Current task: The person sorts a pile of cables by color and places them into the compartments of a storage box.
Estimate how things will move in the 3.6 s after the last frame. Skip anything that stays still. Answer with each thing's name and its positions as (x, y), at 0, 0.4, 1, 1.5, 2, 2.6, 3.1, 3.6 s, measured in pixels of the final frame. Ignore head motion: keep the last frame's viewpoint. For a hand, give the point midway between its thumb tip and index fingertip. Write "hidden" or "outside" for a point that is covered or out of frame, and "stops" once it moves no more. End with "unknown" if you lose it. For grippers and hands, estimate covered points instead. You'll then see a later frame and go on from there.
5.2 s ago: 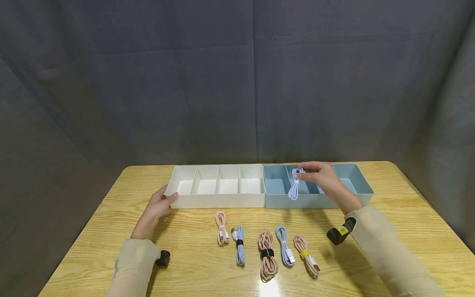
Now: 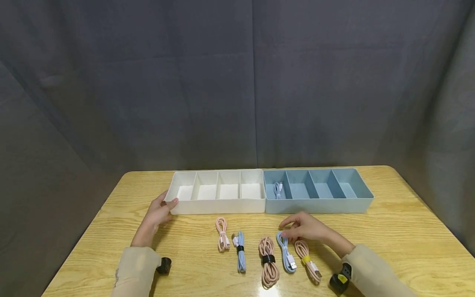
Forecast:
light blue coiled cable with white plug: (286, 252) (286, 252) (287, 250) (287, 246) (290, 238) (295, 229) (300, 215) (303, 203)
right hand: (280, 225) (277, 229) (279, 227) (281, 223) (285, 216) (291, 207) (295, 195) (299, 183)

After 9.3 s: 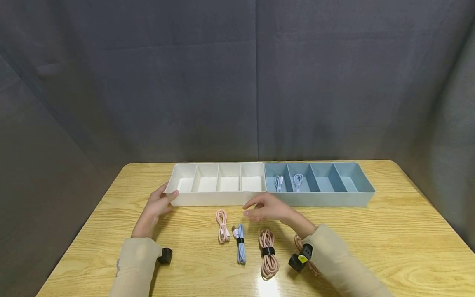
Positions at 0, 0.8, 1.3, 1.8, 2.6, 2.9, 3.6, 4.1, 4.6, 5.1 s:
light blue coiled cable with black strap: (240, 243) (240, 243) (240, 245) (241, 245) (242, 241) (241, 238) (242, 234) (247, 228) (254, 225) (264, 223)
right hand: (245, 207) (237, 216) (236, 222) (238, 224) (241, 218) (242, 216) (245, 211) (250, 206) (256, 202) (264, 199)

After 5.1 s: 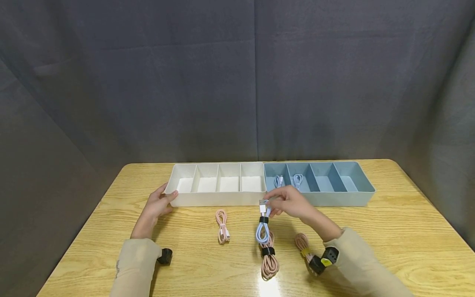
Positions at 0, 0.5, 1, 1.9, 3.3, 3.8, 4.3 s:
light blue coiled cable with black strap: (263, 223) (274, 221) (281, 220) (299, 215) (322, 195) (327, 185) (332, 177)
right hand: (264, 199) (275, 198) (282, 199) (299, 194) (322, 175) (328, 167) (331, 160)

